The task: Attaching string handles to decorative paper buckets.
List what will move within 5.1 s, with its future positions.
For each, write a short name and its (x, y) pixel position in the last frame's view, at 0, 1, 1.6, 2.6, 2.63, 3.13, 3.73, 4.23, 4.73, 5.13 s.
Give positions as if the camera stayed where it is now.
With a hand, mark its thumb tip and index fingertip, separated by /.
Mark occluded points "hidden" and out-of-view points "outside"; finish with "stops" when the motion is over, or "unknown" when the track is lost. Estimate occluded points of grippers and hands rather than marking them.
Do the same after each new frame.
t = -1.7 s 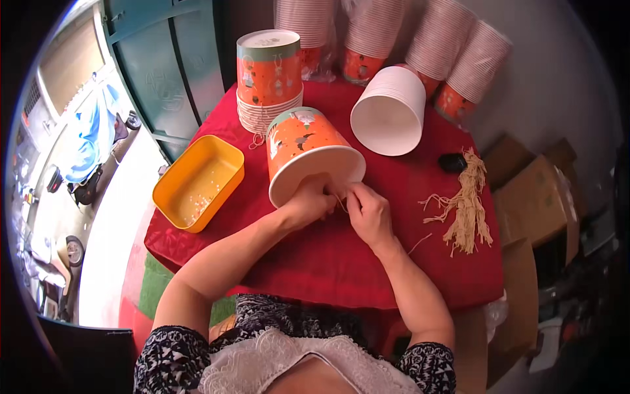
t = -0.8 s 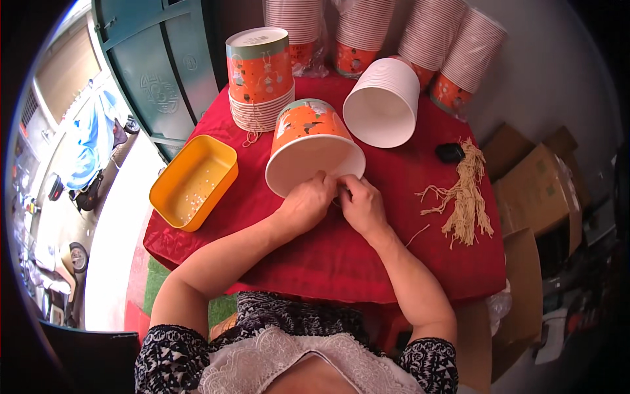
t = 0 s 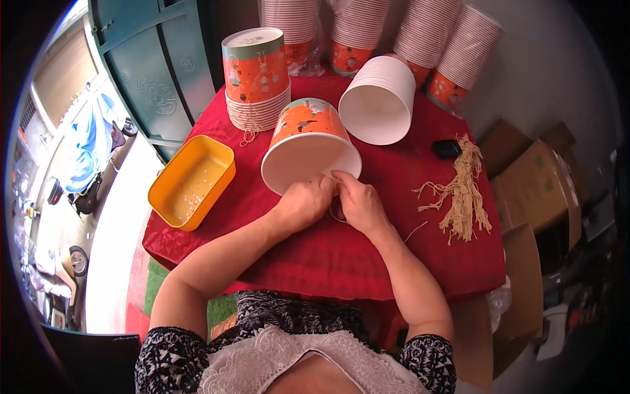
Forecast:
beige string: (335, 217) (338, 219) (333, 200) (337, 205) (338, 205) (338, 195) (332, 197) (336, 197) stops
right hand: (341, 182)/(336, 175) (341, 187)/(340, 189) (338, 198)/(342, 198) (341, 199)/(344, 200) (343, 199)/(345, 200) (349, 189)/(355, 193) (332, 198)/(338, 200) (344, 199)/(345, 199) (350, 194)/(352, 190) (353, 199)/(349, 191)

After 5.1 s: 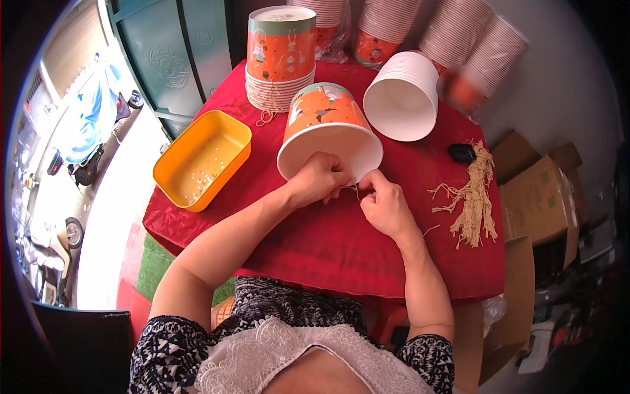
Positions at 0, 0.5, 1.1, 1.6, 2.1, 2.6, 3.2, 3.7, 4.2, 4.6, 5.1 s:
left hand: (349, 176)/(343, 185) (349, 178)/(344, 182) (347, 178)/(343, 179) (345, 178)/(342, 179) (347, 177)/(343, 178) (346, 177)/(344, 178) (345, 176)/(346, 172) (347, 178)/(345, 177) (346, 180)/(345, 181) stops
right hand: (369, 193)/(367, 184) (370, 191)/(369, 185) (363, 190)/(364, 185) (354, 192)/(359, 187) (354, 191)/(357, 183) (354, 186)/(357, 183) (355, 181)/(360, 178) stops

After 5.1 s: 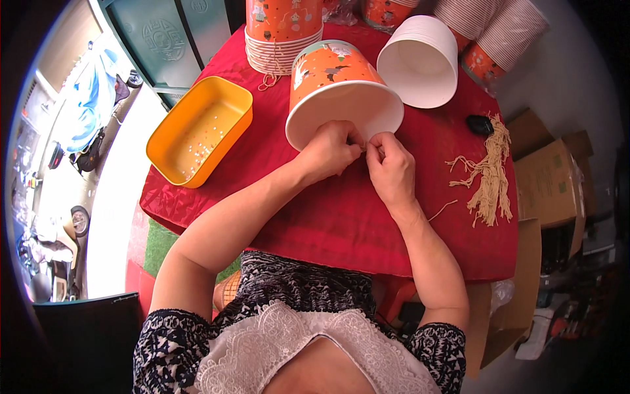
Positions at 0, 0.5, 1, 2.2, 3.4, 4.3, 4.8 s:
right hand: (371, 144)/(376, 144) (369, 145)/(375, 145) (370, 146)/(375, 144) (369, 145)/(373, 143) (367, 147)/(366, 144) (365, 147)/(363, 150) (372, 155)/(370, 153)

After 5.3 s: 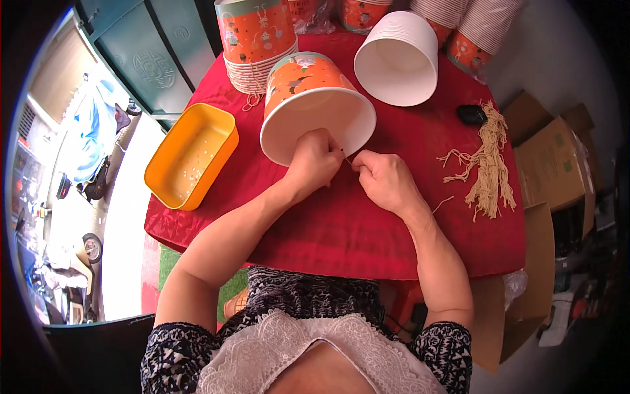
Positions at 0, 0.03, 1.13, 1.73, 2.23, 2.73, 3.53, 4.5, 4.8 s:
orange patterned paper bucket: (314, 103) (314, 103) (344, 123) (305, 199) (300, 144) (288, 148) stops
beige string: (348, 161) (349, 160) (408, 200) (363, 136) (393, 193) (382, 185) (316, 219) (346, 167) (346, 163)
left hand: (337, 152)/(336, 159) (338, 152)/(335, 157) (331, 252)/(331, 242) (289, 275)/(287, 263) (297, 179)/(287, 178) (316, 246)/(320, 237) (326, 265)/(322, 261) (264, 206)/(250, 232) (259, 206)/(266, 211)
right hand: (366, 167)/(358, 163) (366, 167)/(358, 164) (404, 119)/(399, 115) (366, 137)/(360, 125) (439, 235)/(425, 241) (447, 214)/(424, 220) (353, 248)/(347, 227) (320, 199)/(327, 215) (319, 195)/(324, 211)

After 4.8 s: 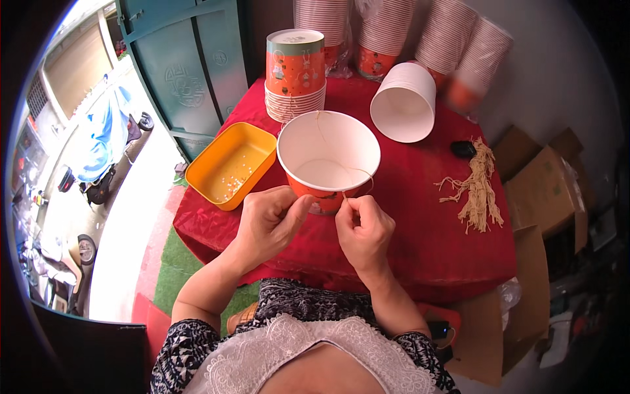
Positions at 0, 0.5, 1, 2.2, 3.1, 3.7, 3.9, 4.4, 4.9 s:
orange patterned paper bucket: (328, 162) (332, 164) (329, 158) (339, 137) (334, 146) stops
beige string: (370, 176) (367, 174) (370, 176) (350, 143) (345, 157) (342, 159) (347, 186) (328, 200) (331, 204)
left hand: (308, 200)/(310, 207) (328, 162)/(333, 155) (343, 189)/(340, 190) (338, 183)/(336, 176) (350, 190)/(345, 188) (353, 198)/(353, 196) (353, 195)/(350, 191) stops
right hand: (348, 201)/(353, 212) (345, 198)/(350, 205) (345, 196)/(352, 203) (356, 185)/(361, 189) (360, 198)/(357, 188) (368, 186)/(364, 176) (348, 219)/(342, 208) (365, 187)/(363, 179) (358, 186)/(359, 183)

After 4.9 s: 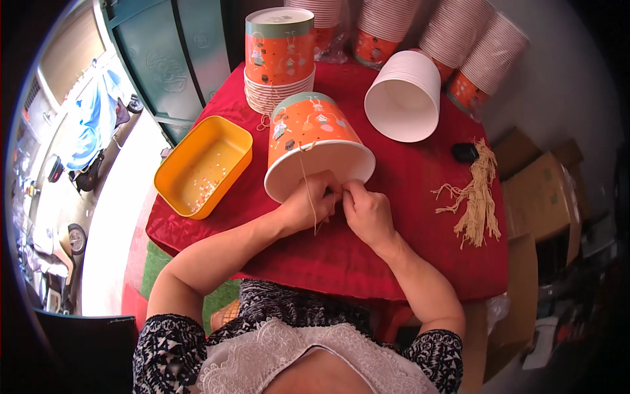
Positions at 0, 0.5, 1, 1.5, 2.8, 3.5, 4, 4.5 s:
beige string: (314, 210) (322, 216) (318, 212) (316, 210) (298, 220) (313, 221) (310, 219) (305, 215)
left hand: (337, 197)/(337, 196) (338, 190)/(334, 185) (334, 193)/(328, 195) (331, 194)/(328, 194) (328, 195)/(329, 191) (328, 185)/(330, 178) (331, 185)/(325, 181) (325, 184)/(325, 183)
right hand: (345, 192)/(346, 187) (346, 192)/(348, 189) (344, 196)/(344, 194) (332, 211)/(336, 212) (350, 188)/(351, 181) (346, 183)/(342, 176) (348, 184)/(342, 172) (341, 192)/(344, 189)

